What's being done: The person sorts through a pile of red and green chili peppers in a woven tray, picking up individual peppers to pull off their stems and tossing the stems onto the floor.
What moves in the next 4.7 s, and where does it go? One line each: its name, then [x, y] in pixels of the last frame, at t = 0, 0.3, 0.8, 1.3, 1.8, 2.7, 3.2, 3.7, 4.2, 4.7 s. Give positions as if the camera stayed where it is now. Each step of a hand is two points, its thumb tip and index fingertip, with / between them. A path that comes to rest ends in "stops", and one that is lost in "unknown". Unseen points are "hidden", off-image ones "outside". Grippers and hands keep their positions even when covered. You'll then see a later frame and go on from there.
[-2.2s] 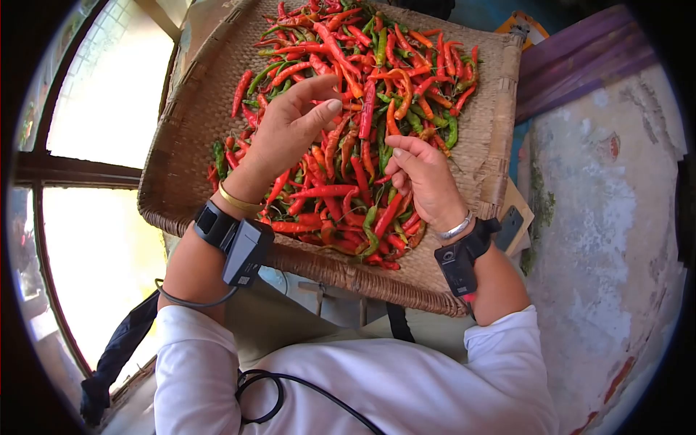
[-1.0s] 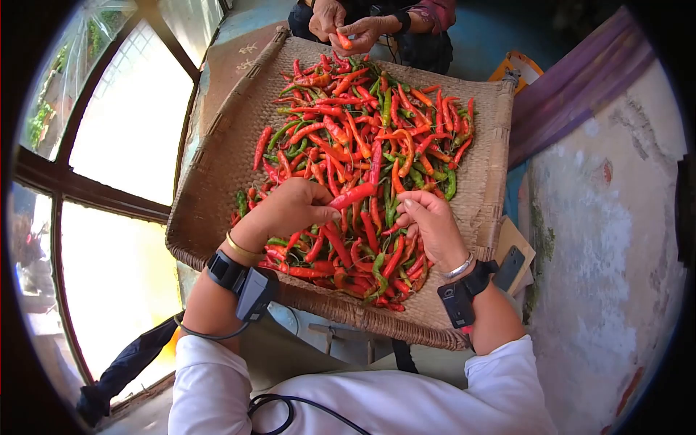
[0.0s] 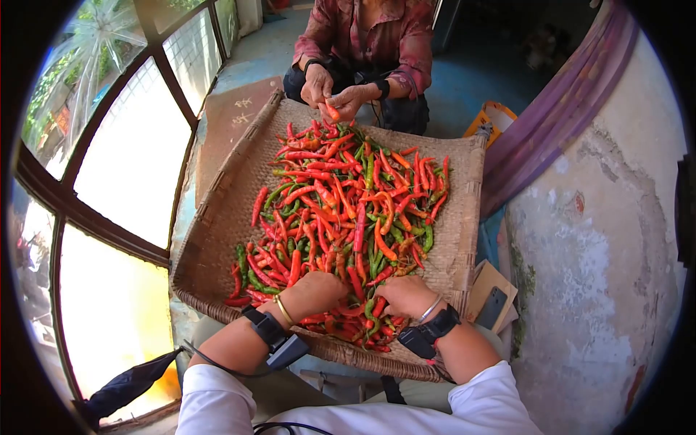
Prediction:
thick long red chili pepper: hidden hidden [369, 306] [365, 268] [335, 186] [310, 181] hidden hidden hidden hidden
curved orange-red chili pepper: hidden hidden hidden hidden [355, 283] [375, 280] hidden hidden hidden hidden
short wrinkled red chili pepper: hidden hidden hidden hidden hidden hidden hidden [395, 276] [390, 275] [354, 204]
left hand: [337, 304]/[334, 298] [336, 306]/[334, 300] [333, 285]/[333, 284] [364, 299]/[364, 296] [334, 225]/[332, 203] [359, 289]/[353, 298] [341, 235]/[340, 226] [371, 294]/[375, 282] [378, 301]/[382, 288] [348, 233]/[346, 214]
right hand: [387, 309]/[384, 296] [384, 313]/[384, 303] [377, 309]/[376, 301] [366, 276]/[366, 290] [379, 277]/[383, 271] [394, 262]/[389, 268] [405, 290]/[409, 280] [395, 289]/[400, 290] [387, 288]/[389, 289] [392, 288]/[390, 286]

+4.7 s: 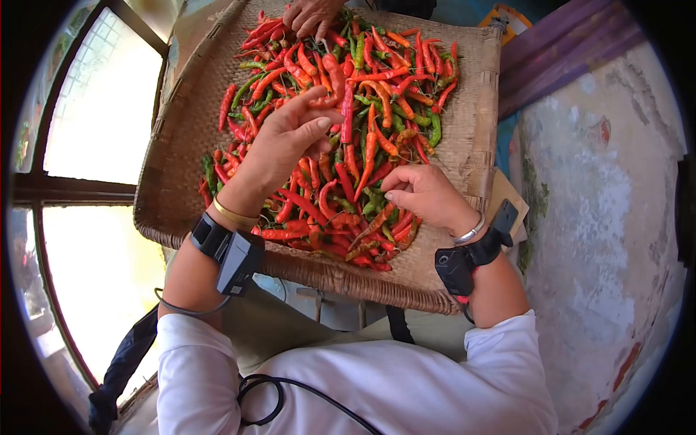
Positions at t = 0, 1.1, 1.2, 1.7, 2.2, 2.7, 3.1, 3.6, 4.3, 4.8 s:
withered orange-brown chili pepper: [375, 225] [386, 177] [380, 145] hidden hidden hidden hidden hidden hidden hidden
long red chili pepper: hidden [409, 216] [409, 216] [409, 216] [409, 216] [411, 218] [411, 209] [386, 206] [347, 61] [313, 55]
left hand: [326, 115]/[324, 93] [357, 204]/[351, 212] [350, 167]/[347, 177] [364, 192]/[370, 180] [361, 215]/[365, 202] [361, 216]/[366, 202] [361, 217]/[366, 203] [379, 221]/[385, 197] [307, 95]/[317, 75] [370, 197]/[375, 192]
right hand: [390, 191]/[388, 188] [434, 185]/[436, 173] [432, 189]/[438, 179] [425, 199]/[421, 187] [429, 205]/[423, 196] [434, 197]/[424, 192] [435, 187]/[431, 179] [414, 195]/[404, 196] [421, 183]/[421, 168] [411, 215]/[409, 211]

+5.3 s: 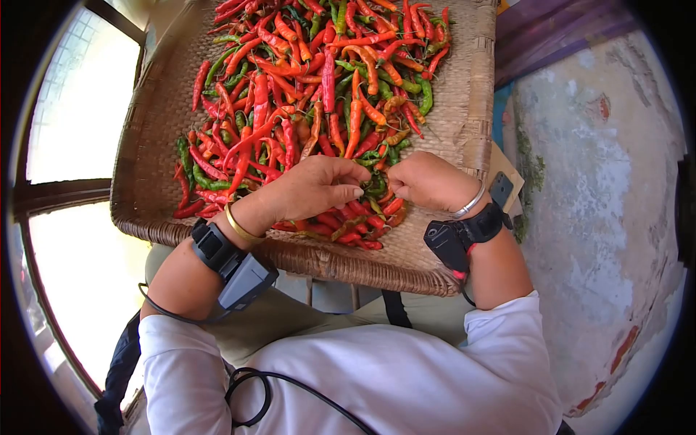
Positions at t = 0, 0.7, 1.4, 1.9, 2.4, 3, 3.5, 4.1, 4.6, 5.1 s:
curved orange-yellow chili pepper: hidden [378, 182] [334, 137] hidden hidden hidden hidden hidden hidden hidden
wrinkled green chili pepper: hidden hidden hidden hidden hidden [362, 170] [337, 8] hidden hidden hidden
curved green chili pepper: hidden hidden hidden hidden hidden hidden hidden [346, 148] [346, 152] [343, 133]
left hand: [359, 194]/[365, 180] [367, 209]/[374, 183] [356, 159]/[363, 160] [347, 149]/[354, 153] [348, 159]/[353, 155] [351, 167]/[354, 178] [337, 171]/[341, 158] [339, 164]/[341, 153] [345, 164]/[347, 174] [322, 149]/[330, 145]
right hand: [401, 190]/[401, 187] [415, 157]/[406, 150] [364, 175]/[373, 176] [403, 62]/[397, 51] [364, 168]/[367, 163] [365, 146]/[355, 141] [375, 115]/[372, 99] [365, 144]/[358, 140] [351, 153]/[343, 155] [378, 116]/[365, 120]

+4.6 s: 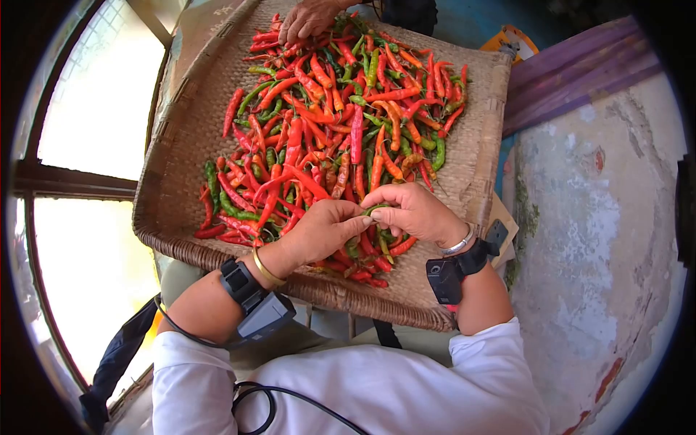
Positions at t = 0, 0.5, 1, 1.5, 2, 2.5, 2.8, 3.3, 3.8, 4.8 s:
curved green chili pepper: [376, 209] [375, 192] [336, 100] stops
greenish-brown chili pepper: hidden hidden hidden [368, 201] [369, 194] [411, 91] hidden hidden hidden hidden
left hand: [371, 216]/[370, 223] [350, 199]/[356, 195] [351, 197]/[356, 189] [365, 220]/[365, 206] [360, 203]/[365, 211] [365, 228]/[367, 225] [364, 226]/[367, 223] [365, 225]/[367, 222] [371, 229]/[374, 218] [366, 240]/[362, 241]
right hand: [377, 207]/[369, 207] [402, 176]/[389, 178] [374, 211]/[382, 191] [375, 180]/[378, 186] [381, 172]/[373, 181] [457, 112]/[435, 103] [392, 198]/[390, 186] [393, 210]/[390, 206] [378, 214]/[376, 212] [420, 195]/[417, 184]

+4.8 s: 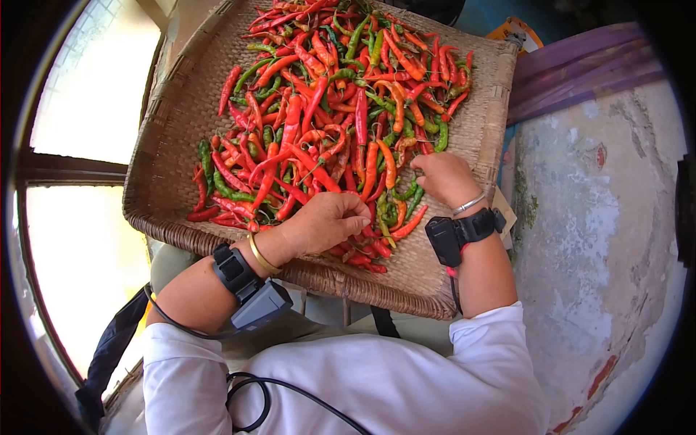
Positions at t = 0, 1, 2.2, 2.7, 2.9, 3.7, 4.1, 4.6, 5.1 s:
bent green chili pepper: [413, 203] [366, 210] [382, 84] stops
straight red chili pepper: hidden hidden [394, 147] [382, 163] [359, 173] [400, 116] hidden hidden hidden
long crimson chili pepper: hidden [392, 131] [392, 131] [392, 131] [392, 131] [392, 131] [384, 131] [385, 140] [395, 176]
left hand: [366, 223]/[362, 225] [372, 211]/[371, 208] unknown
right hand: [423, 179]/[420, 167] [370, 183]/[362, 162] [408, 181]/[409, 175] [406, 185]/[390, 156] [378, 197]/[384, 204] [444, 112]/[429, 109] [401, 160]/[409, 148] [415, 157]/[415, 145] [420, 175]/[412, 166]

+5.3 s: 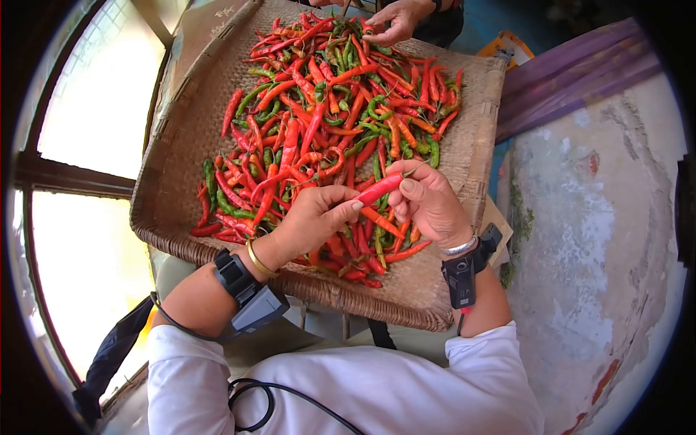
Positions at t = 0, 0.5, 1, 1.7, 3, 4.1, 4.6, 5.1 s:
long crimson chili pepper: [378, 190] [375, 49] hidden hidden hidden hidden hidden hidden
slender red chili pepper: hidden hidden hidden hidden [364, 178] [352, 87] stops
red chili pepper: hidden hidden hidden hidden hidden hidden [340, 183] [356, 181]
left hand: [360, 205]/[364, 205] [349, 213]/[344, 198] [308, 197]/[312, 168] [354, 237]/[370, 213] [340, 185]/[344, 179] [332, 214]/[333, 199] [339, 189]/[337, 175] [353, 191]/[353, 183]
right hand: [409, 177]/[397, 173] [435, 119]/[422, 107] [354, 190]/[354, 158] [389, 171]/[396, 154] [384, 159]/[380, 159] [370, 176]/[366, 167] [367, 166]/[360, 167] [368, 171]/[359, 169]

